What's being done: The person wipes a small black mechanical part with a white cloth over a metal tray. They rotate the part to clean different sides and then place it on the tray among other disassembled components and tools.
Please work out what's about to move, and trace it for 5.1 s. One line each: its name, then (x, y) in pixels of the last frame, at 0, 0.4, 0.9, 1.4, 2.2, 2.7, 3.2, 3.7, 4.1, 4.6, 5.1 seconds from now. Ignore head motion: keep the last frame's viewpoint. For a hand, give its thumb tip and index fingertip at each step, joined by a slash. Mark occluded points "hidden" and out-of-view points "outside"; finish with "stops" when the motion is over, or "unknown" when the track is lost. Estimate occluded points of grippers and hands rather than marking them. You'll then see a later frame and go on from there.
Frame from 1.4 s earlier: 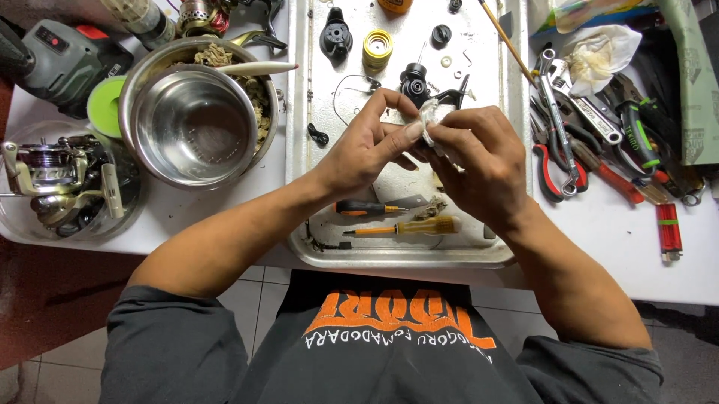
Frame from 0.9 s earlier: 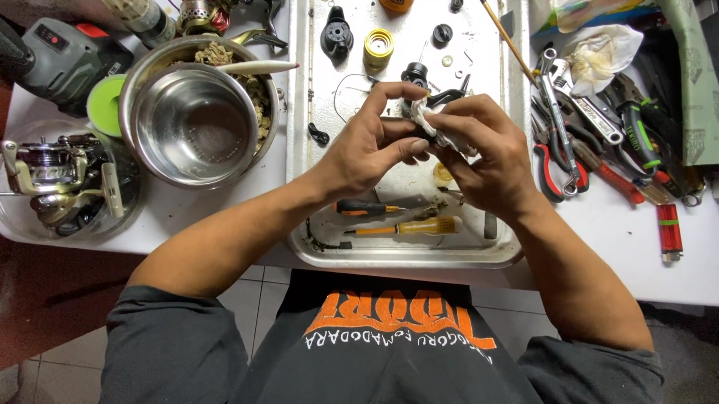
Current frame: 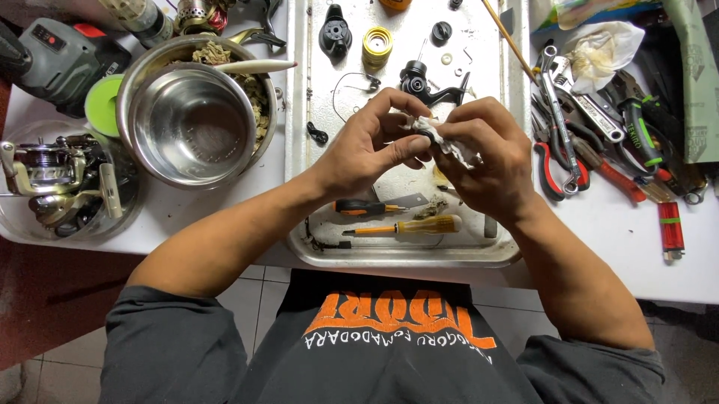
white cloth: (443, 138) (434, 133) (424, 133) (429, 125) (456, 143) (460, 142) (448, 143) (449, 143) (446, 140) (446, 139) (432, 128)
left hand: (425, 141)/(427, 110) (427, 152)/(426, 101) (429, 163)/(429, 97) (429, 162)/(425, 81) (425, 153)/(433, 110) (428, 158)/(433, 111) (425, 162)/(435, 112) (428, 163)/(435, 108) (431, 144)/(445, 107) (435, 159)/(444, 120) (433, 147)/(439, 124)
right hand: (431, 140)/(436, 127) (434, 143)/(434, 134) (434, 148)/(425, 143) (441, 133)/(431, 137) (435, 150)/(419, 131) (433, 149)/(453, 162) (433, 154)/(422, 160) (436, 150)/(454, 159) (432, 145)/(419, 126) (428, 155)/(427, 143) (434, 147)/(419, 137)

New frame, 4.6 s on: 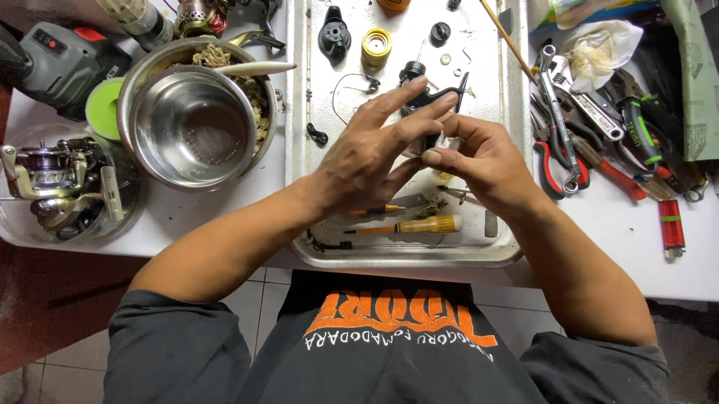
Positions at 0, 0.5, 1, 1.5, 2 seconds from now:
white cloth: (445, 140) (430, 129) (423, 123) (425, 131) (446, 152)
left hand: (434, 160)/(443, 121) (432, 148)/(437, 126) (428, 155)/(446, 120) (435, 145)/(444, 119) (419, 158)/(430, 136)

